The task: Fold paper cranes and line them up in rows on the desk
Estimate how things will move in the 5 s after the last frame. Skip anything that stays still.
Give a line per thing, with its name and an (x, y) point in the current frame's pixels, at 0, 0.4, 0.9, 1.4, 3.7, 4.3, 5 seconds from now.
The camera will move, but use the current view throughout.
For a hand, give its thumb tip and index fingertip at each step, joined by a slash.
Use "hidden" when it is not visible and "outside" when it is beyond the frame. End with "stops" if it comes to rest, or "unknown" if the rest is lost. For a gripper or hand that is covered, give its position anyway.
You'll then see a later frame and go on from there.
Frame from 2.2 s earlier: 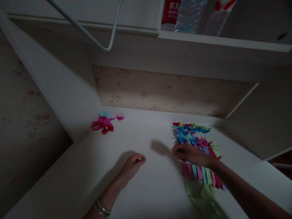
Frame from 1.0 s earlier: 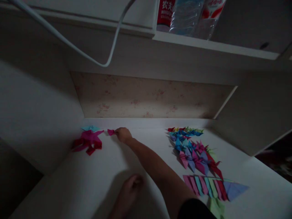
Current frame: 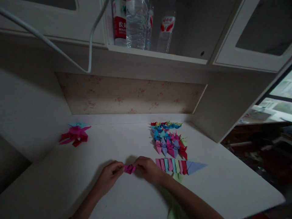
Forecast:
small magenta paper crane: (130, 169) (128, 171) (129, 166) (129, 165) (182, 128) stops
left hand: (124, 167)/(126, 169) (123, 168)/(125, 172) (123, 166)/(124, 167) (124, 166)/(126, 167) (122, 162)/(121, 168) (123, 164)/(124, 169) (121, 166)/(125, 166)
right hand: (138, 167)/(131, 169) (139, 169)/(131, 171) (136, 163)/(133, 165) (132, 161)/(132, 166) (186, 125)/(186, 124) (167, 141)/(167, 142) (122, 162)/(119, 165)

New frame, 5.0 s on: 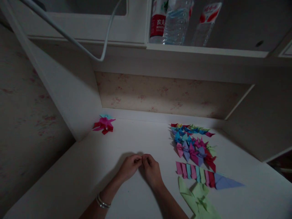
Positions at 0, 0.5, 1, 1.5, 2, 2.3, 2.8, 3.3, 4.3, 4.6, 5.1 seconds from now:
red paper crane: (110, 128) (110, 128) (110, 128) (110, 128) (110, 128) (110, 128) (111, 128) (141, 143) (145, 152) stops
left hand: (143, 160)/(147, 161) (143, 159)/(145, 162) (143, 160)/(145, 163) (143, 160)/(146, 162) (138, 152)/(140, 155) (120, 132)/(118, 129) (114, 131)/(113, 131) (139, 145)/(137, 141) (141, 150)/(139, 149) stops
right hand: (145, 156)/(141, 158) (145, 156)/(141, 158) (145, 157)/(141, 159) (144, 157)/(141, 158) (145, 156)/(141, 159) (144, 156)/(141, 159) (145, 156)/(141, 159) (152, 151)/(149, 150) (151, 151)/(148, 153) stops

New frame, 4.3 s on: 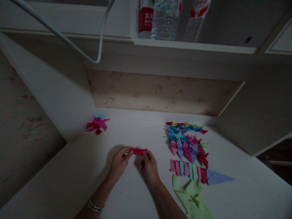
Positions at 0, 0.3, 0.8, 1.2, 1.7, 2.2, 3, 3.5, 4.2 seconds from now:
red paper crane: (138, 151) (139, 151) (139, 151) (139, 152) (138, 152) (139, 152) (175, 157) (192, 128) (197, 129)
left hand: (133, 150)/(132, 149) (133, 150)/(132, 147) (133, 150)/(132, 148) (134, 150)/(131, 147) (134, 151)/(131, 148) (134, 151)/(132, 148) (161, 153)/(163, 156) (182, 129)/(181, 128) (190, 129)/(187, 127)
right hand: (144, 151)/(141, 153) (144, 151)/(141, 153) (144, 151)/(141, 153) (144, 151)/(141, 154) (143, 152)/(140, 153) (143, 151)/(140, 153) (176, 156)/(172, 157) unknown

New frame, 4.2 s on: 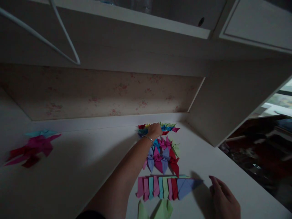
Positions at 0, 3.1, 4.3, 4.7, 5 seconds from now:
red paper crane: (31, 162) (43, 165) (87, 180) stops
left hand: (161, 131)/(159, 129) (71, 191)/(66, 198) (71, 188)/(78, 186) (70, 188)/(79, 184) (70, 187)/(77, 184)
right hand: (212, 179)/(210, 178) (37, 167)/(32, 168) (90, 179)/(91, 175) (85, 184)/(84, 181) (86, 183)/(85, 183)

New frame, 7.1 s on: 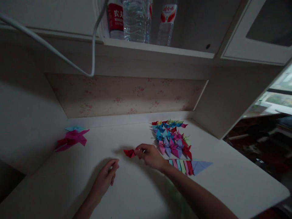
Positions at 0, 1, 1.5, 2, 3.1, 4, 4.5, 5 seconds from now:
red paper crane: (131, 153) (169, 134) (178, 129) stops
red paper crane: (61, 142) (61, 142) (61, 142) (61, 142) hidden hidden (114, 166) (139, 180)

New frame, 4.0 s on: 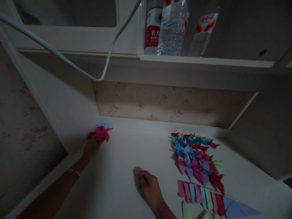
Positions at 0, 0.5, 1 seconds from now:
red paper crane: hidden (129, 169) (153, 193)
right hand: (139, 174)/(135, 178) (143, 177)/(139, 174) (168, 196)/(159, 197)

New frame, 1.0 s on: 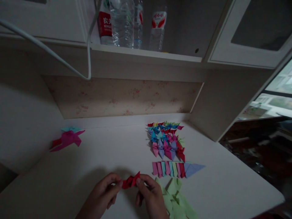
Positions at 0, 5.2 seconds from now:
red paper crane: (131, 181) (169, 131)
large magenta origami piece: (68, 139) (80, 147)
right hand: (138, 178)/(132, 182) (89, 148)/(90, 147)

